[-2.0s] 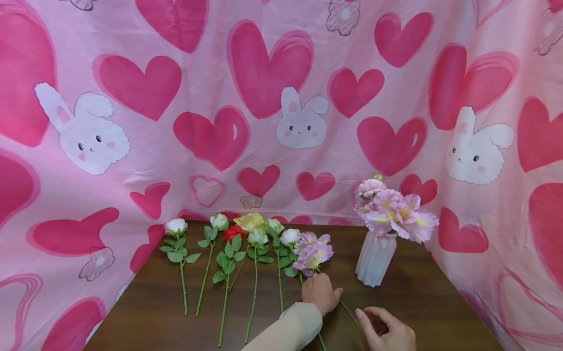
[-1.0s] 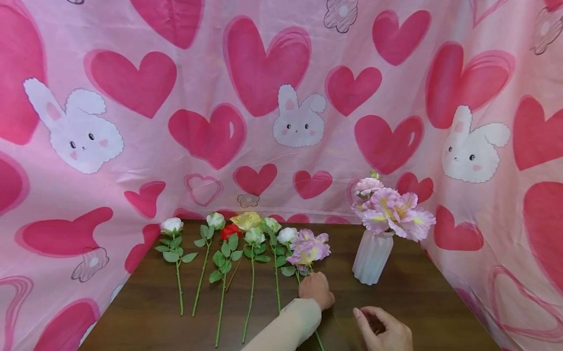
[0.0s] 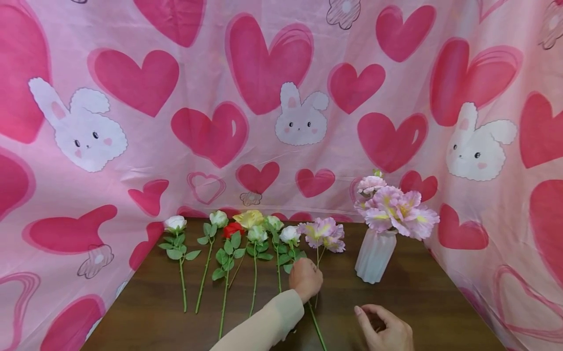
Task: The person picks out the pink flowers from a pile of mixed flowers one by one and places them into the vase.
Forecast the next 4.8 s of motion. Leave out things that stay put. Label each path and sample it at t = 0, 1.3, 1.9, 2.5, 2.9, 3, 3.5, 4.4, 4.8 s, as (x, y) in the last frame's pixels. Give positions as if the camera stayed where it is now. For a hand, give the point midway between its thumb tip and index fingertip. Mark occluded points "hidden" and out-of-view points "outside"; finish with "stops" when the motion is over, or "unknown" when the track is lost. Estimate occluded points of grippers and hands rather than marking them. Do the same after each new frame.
pink and yellow flower: (321, 233) (324, 229) (330, 235) (338, 247) (349, 254) (354, 258) (371, 266) (384, 276) (385, 277)
left hand: (318, 278) (319, 278) (320, 289) (322, 303) (328, 309) (330, 310) (337, 310) (344, 311) (344, 311)
right hand: (361, 312) (359, 310) (356, 309) (355, 310) (354, 308) (354, 306) (354, 300) (358, 296) (360, 297)

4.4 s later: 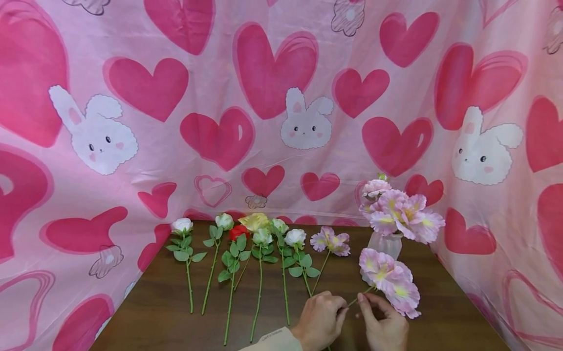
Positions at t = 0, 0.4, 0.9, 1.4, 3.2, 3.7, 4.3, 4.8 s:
pink and yellow flower: (390, 280) (390, 280) (405, 280) (420, 277) hidden hidden (422, 234) (415, 230)
left hand: (349, 315) (349, 314) (332, 306) (317, 299) (301, 303) stops
right hand: (363, 300) (365, 301) (378, 296) (398, 284) unknown

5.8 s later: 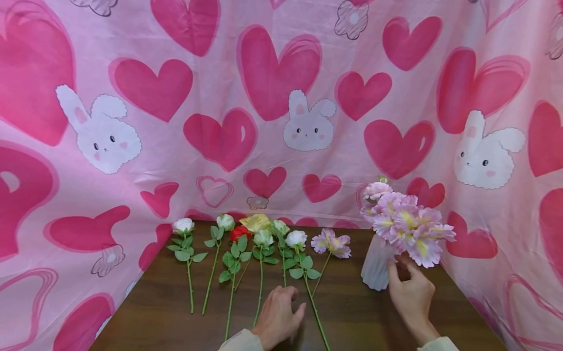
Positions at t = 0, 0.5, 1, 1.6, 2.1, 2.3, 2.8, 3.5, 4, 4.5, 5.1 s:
pink and yellow flower: (331, 243) (331, 243) (331, 243) (331, 243) (331, 243) (331, 243) (331, 243) (331, 243) (336, 235) (342, 231) (336, 234)
left hand: (302, 305) (305, 304) (308, 302) (316, 293) (322, 287) (323, 289) (322, 290) (317, 290) (318, 287) (324, 286) (314, 292)
right hand: (396, 261) (377, 282) (363, 303) (357, 312) stops

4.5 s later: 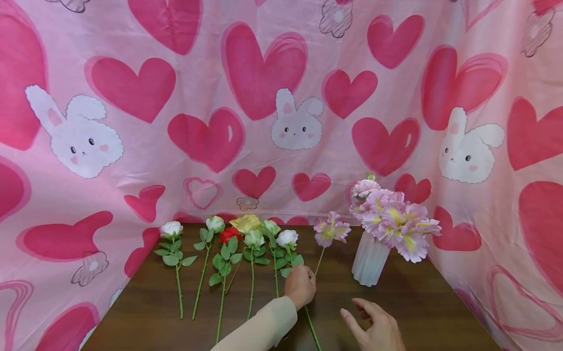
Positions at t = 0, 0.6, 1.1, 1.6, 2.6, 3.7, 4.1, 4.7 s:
pink and yellow flower: (332, 229) (326, 233) (329, 238) (336, 246) (352, 265) (385, 280) (389, 282) (394, 284)
left hand: (316, 285) (306, 291) (305, 299) (304, 308) (309, 323) (327, 320) (330, 320) (324, 315)
right hand: (348, 309) (346, 310) (346, 308) (346, 307) (343, 309) (359, 296) (361, 299) (366, 298)

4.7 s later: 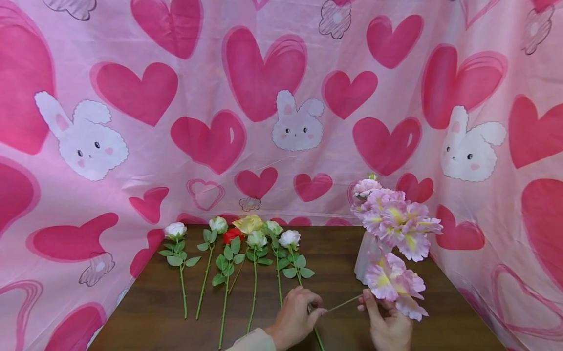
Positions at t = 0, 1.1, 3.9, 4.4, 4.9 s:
pink and yellow flower: (395, 283) (408, 280) hidden hidden hidden
left hand: (326, 314) (305, 306) (288, 305) (286, 305) (282, 306)
right hand: (367, 297) (386, 288) unknown

